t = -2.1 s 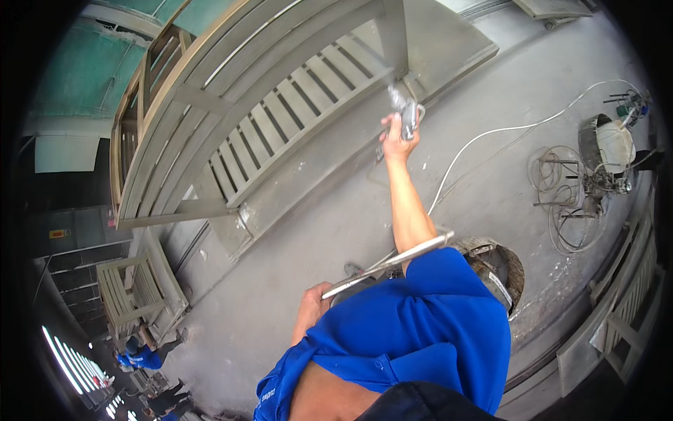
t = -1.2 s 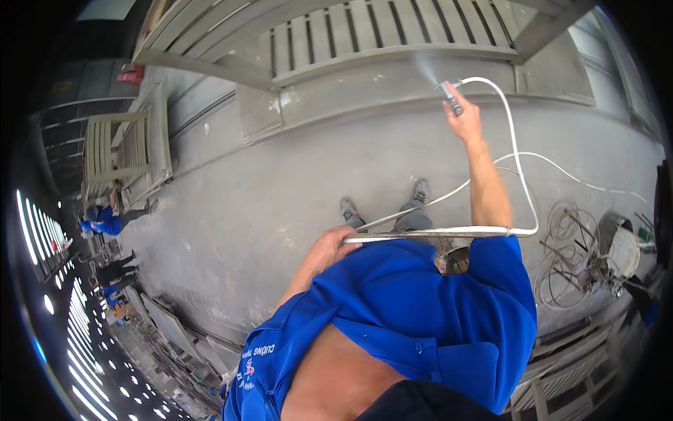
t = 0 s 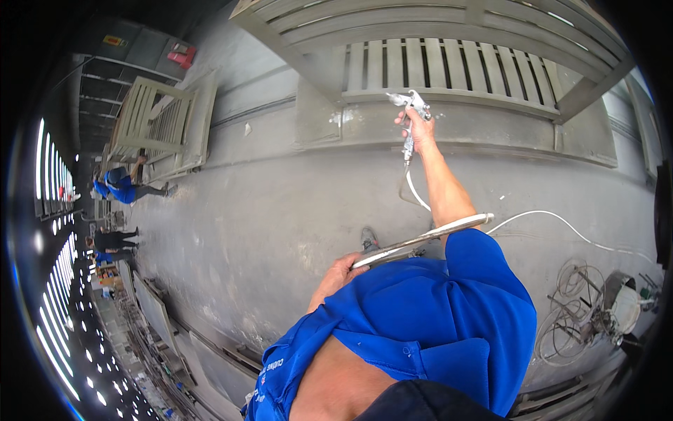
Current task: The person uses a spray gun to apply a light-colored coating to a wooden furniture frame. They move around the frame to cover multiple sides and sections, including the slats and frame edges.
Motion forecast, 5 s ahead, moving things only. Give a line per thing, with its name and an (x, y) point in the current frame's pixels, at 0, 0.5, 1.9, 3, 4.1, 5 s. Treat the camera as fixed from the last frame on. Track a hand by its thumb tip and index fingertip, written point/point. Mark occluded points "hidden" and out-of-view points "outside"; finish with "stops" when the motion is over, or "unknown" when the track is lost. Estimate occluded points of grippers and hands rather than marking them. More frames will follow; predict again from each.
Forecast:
metal spray gun: (416, 106) (360, 144) (177, 88) (219, 50) outside (273, 88)
white spray hose: (429, 236) (345, 241) (183, 201) (190, 128) (224, 74) (220, 157)
left hand: (368, 267)/(368, 267) (290, 252)/(292, 252) (233, 164)/(236, 163) (230, 114)/(230, 113) (225, 97)/(230, 101) (232, 128)/(233, 130)
right hand: (407, 108)/(405, 107) (350, 144)/(356, 139) (183, 91)/(172, 75) (220, 51)/(223, 40) outside (266, 94)/(279, 82)

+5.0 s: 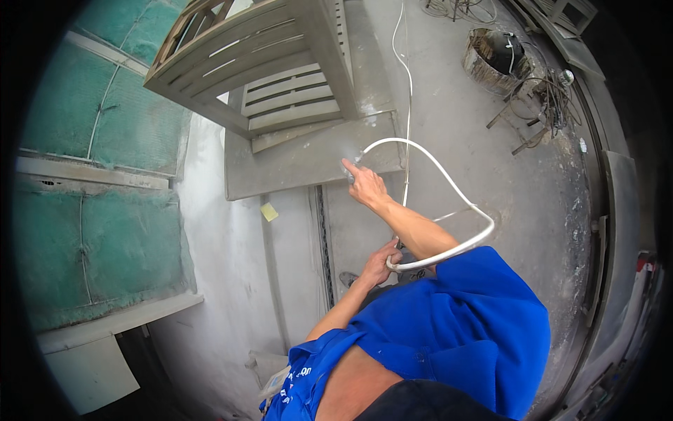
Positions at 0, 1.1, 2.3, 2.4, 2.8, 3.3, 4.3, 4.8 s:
metal spray gun: (350, 171) (565, 103) (577, 130) (580, 142) (588, 151) (604, 91) outside outside
white spray hose: (452, 252) (459, 170) (507, 121) (516, 125) (521, 129) (549, 123) (530, 29) (521, 22)
slatted wooden furniture frame: (268, 65) (268, 65) outside outside outside outside outside outside
gray rectangular turntable platform: (310, 121) (310, 121) (326, 61) (328, 56) (329, 43) (355, 37) (370, 54) (365, 55)
left hand: (399, 257)/(400, 257) (426, 160)/(428, 157) (489, 111)/(480, 110) (498, 108)/(489, 106) (505, 117)/(500, 115) (520, 123)/(517, 120) (512, 49)/(508, 49) (501, 45)/(498, 44)
right hand: (356, 184)/(343, 161) (560, 105)/(568, 96) (572, 128)/(579, 129) (575, 137)/(582, 142) (584, 145)/(588, 149) (602, 93)/(600, 94) outside outside

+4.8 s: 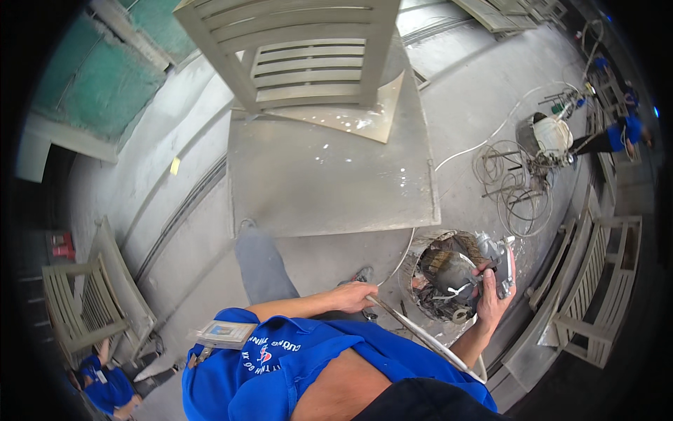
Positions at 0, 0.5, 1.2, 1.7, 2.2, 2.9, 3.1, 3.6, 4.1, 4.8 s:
metal spray gun: (503, 267) (547, 294) (589, 178) (560, 78) outside outside outside outside outside outside
white spray hose: (426, 337) (470, 319) (446, 183) (456, 119) (519, 49) outside outside (509, 9) (504, 2) (517, 7)
slatted wooden furniture frame: (300, 51) (362, 41) (342, 24) (335, 22) (353, 7) (344, 13) stops
gray rectangular turntable platform: (328, 132) (343, 126) (320, 99) (332, 95) (362, 80) stops
left hand: (372, 305)/(373, 298) (432, 289)/(433, 283) (361, 185)/(358, 185) (351, 154)/(344, 159) (420, 112)/(412, 117) (419, 85)/(420, 80) (424, 84)/(423, 79) (449, 83)/(443, 82) (463, 79)/(459, 79) (447, 82)/(443, 80)
right hand: (490, 269)/(507, 248) (542, 295)/(551, 285) (585, 181)/(580, 177) (557, 77)/(555, 76) outside outside outside outside outside outside

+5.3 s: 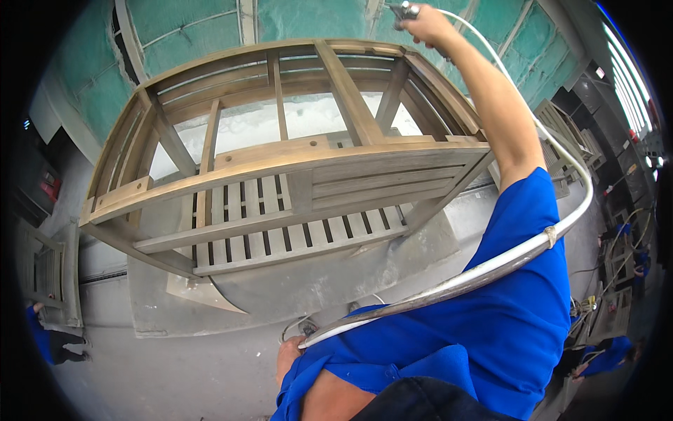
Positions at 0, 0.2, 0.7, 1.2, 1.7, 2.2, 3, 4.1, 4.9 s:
metal spray gun: (405, 13) (408, 42) (425, 28) (498, 43) (387, 13) (386, 39) (229, 23) (138, 106) (173, 71)
white spray hose: (489, 270) (487, 270) (496, 263) (507, 276) (487, 262) (424, 313) (381, 307) (299, 275) (329, 341)
left hand: (306, 347)/(306, 340) (313, 351)/(312, 344) (331, 349)/(326, 341) (325, 348)/(321, 338) (315, 360)/(314, 349) (258, 358)/(257, 350) (250, 361)/(245, 354) (250, 355)/(254, 342) (240, 364)/(242, 353)
right hand: (404, 24)/(402, 17) (409, 51)/(406, 37) (417, 33)/(416, 15) (490, 52)/(488, 50) (377, 25)/(376, 21) (376, 49)/(383, 48) (221, 36)/(226, 28) (143, 111)/(131, 102) (169, 82)/(175, 71)

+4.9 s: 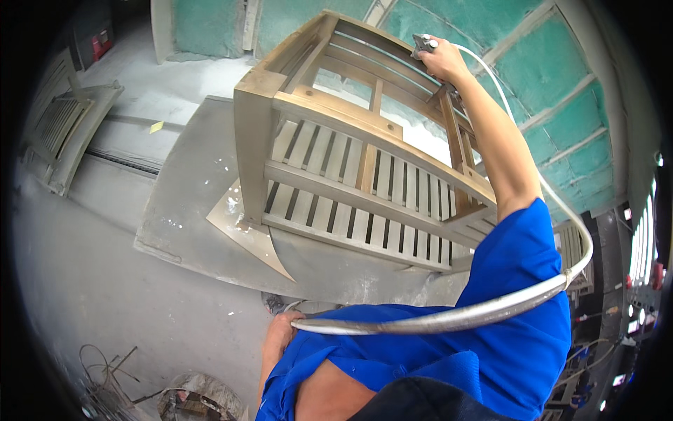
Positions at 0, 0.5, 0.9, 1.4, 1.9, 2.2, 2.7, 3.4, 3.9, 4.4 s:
metal spray gun: (424, 45) (454, 46) outside (559, 135) (610, 247) (593, 283) (580, 239) (578, 193) (564, 270) (546, 179)
white spray hose: (489, 312) (497, 275) (481, 227) (514, 317) (517, 378) (516, 389) (530, 345) (537, 321) (505, 350) (491, 368)
left hand: (295, 327)/(303, 316) (348, 341)/(342, 332) (351, 353)/(345, 343) (349, 364)/(344, 356) (352, 361)/(361, 353) (383, 356)/(384, 348) (403, 368)/(400, 362) (417, 375)/(412, 370) (399, 377)/(398, 370) (356, 373)/(355, 367)
right hand: (418, 51)/(419, 44) (447, 56)/(441, 53) outside (538, 96)/(529, 105) (607, 254)/(605, 245) (599, 253)/(593, 258) (578, 245)/(574, 238) (576, 197)/(572, 194) (561, 279)/(564, 257) (538, 183)/(532, 174)

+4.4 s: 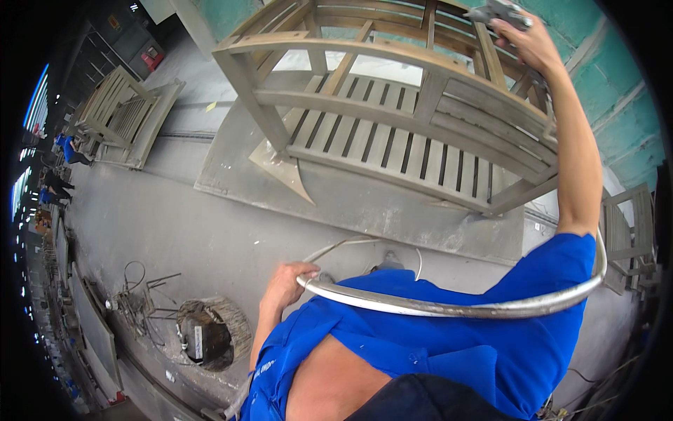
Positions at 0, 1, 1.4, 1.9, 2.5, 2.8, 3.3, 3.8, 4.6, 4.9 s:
metal spray gun: (505, 15) (423, 5) outside (615, 171) (480, 195) (444, 174) (374, 140) (326, 89) (419, 94) (482, 135)
white spray hose: (478, 312) (524, 171) (514, 148) (436, 267) (378, 250) (410, 244) (347, 254) (279, 217) (369, 223) (382, 244)
left hand: (313, 274)/(316, 269) (334, 272)/(339, 262) (352, 266)/(351, 257) (308, 257)/(314, 253) (262, 244)/(266, 243) (283, 255)/(286, 254) (252, 267)/(254, 263) (217, 271)/(219, 270) (267, 278)/(271, 275) (272, 277)/(279, 273)
right hand: (489, 18)/(489, 18) (426, 14)/(405, 3) outside (604, 174)/(600, 155) (482, 192)/(482, 189) (506, 156)/(507, 152) (388, 122)/(388, 122) (323, 86)/(318, 88) (411, 93)/(424, 89) (476, 123)/(486, 125)

